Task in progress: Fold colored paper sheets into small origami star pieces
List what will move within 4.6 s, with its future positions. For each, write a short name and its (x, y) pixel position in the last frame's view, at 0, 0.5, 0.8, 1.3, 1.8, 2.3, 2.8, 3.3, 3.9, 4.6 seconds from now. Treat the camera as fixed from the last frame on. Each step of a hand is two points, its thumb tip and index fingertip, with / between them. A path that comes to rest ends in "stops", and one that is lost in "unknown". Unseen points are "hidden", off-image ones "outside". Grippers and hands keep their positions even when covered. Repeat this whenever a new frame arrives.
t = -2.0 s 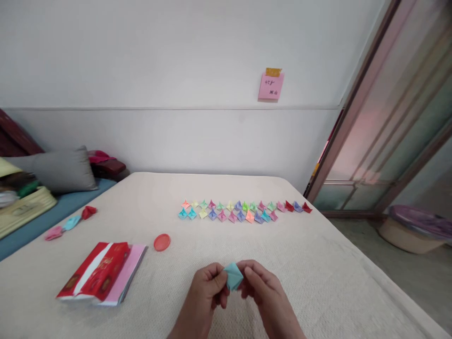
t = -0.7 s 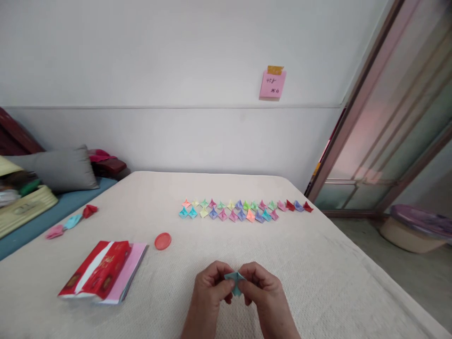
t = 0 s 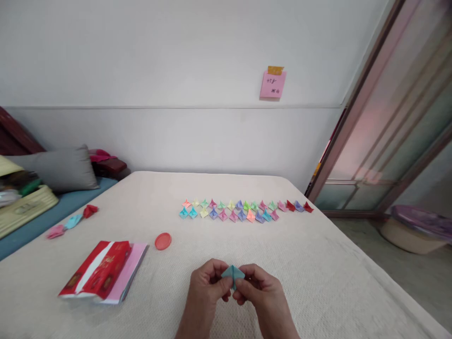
left hand: (236, 276)/(232, 275) (234, 276)/(232, 277) (233, 281)/(231, 280) (232, 284)/(234, 292) (239, 282)/(229, 278) (233, 281)/(226, 271) (232, 280)/(232, 275) (241, 283)/(236, 285) (239, 282)/(231, 298) (232, 274)/(229, 258)
right hand: (234, 278)/(237, 276) (235, 277)/(236, 278) (235, 281)/(236, 283) (242, 286)/(243, 298) (242, 288)/(239, 299) (238, 279)/(235, 286) (235, 280)/(232, 289) (239, 275)/(241, 291) (242, 275)/(248, 295) (236, 276)/(236, 281)

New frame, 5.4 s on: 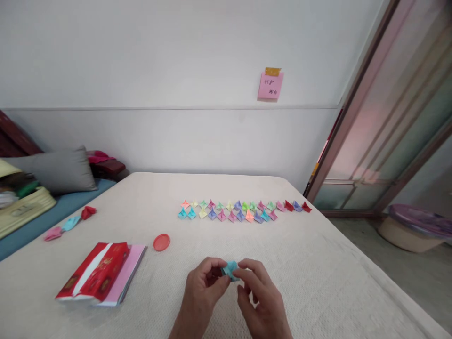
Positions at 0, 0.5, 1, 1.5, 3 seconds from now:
left hand: (231, 275)/(230, 269) (229, 278)/(231, 272) (221, 278)/(225, 277) (213, 273)/(218, 269) (224, 277)/(224, 264)
right hand: (243, 284)/(231, 275) (241, 281)/(232, 282) (240, 285)/(229, 286) (242, 279)/(244, 284) (243, 278)/(243, 278)

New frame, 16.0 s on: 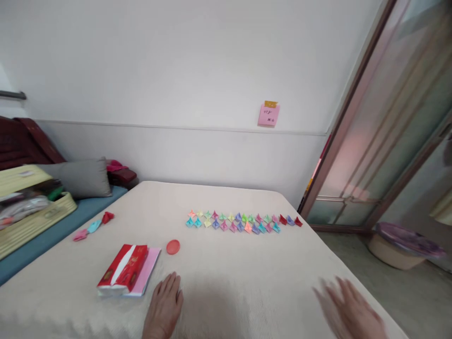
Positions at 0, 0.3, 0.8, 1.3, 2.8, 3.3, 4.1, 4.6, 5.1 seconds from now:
red tissue pack: (124, 268) (124, 268) (124, 268) (124, 268) (95, 264) (88, 275) stops
pink paper sheet: (144, 270) (144, 270) (144, 270) (144, 270) (144, 270) (144, 270) (144, 270) (144, 270) (129, 276)
left hand: (177, 292)/(180, 277) (178, 292)/(180, 278) (178, 292)/(180, 277) (175, 317)/(179, 292) (91, 271)/(78, 256) (125, 298)/(136, 277) (127, 298)/(139, 288) (127, 304)/(140, 287) (137, 290)/(135, 285)

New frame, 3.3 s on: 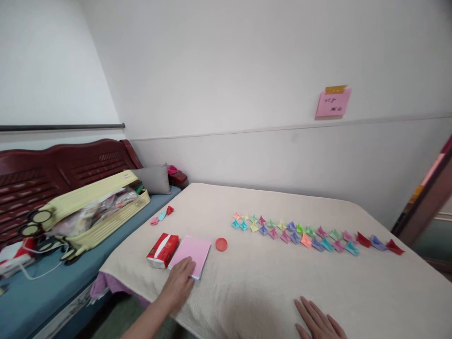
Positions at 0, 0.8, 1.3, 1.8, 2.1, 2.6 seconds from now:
pink paper sheet: (191, 254) (191, 254) (191, 254) (193, 258) (196, 258) (265, 287)
left hand: (188, 276)/(194, 262) (189, 277)/(197, 272) (190, 282)/(198, 271) (196, 273)/(194, 269) (199, 268)/(202, 271) (265, 308)/(274, 312)

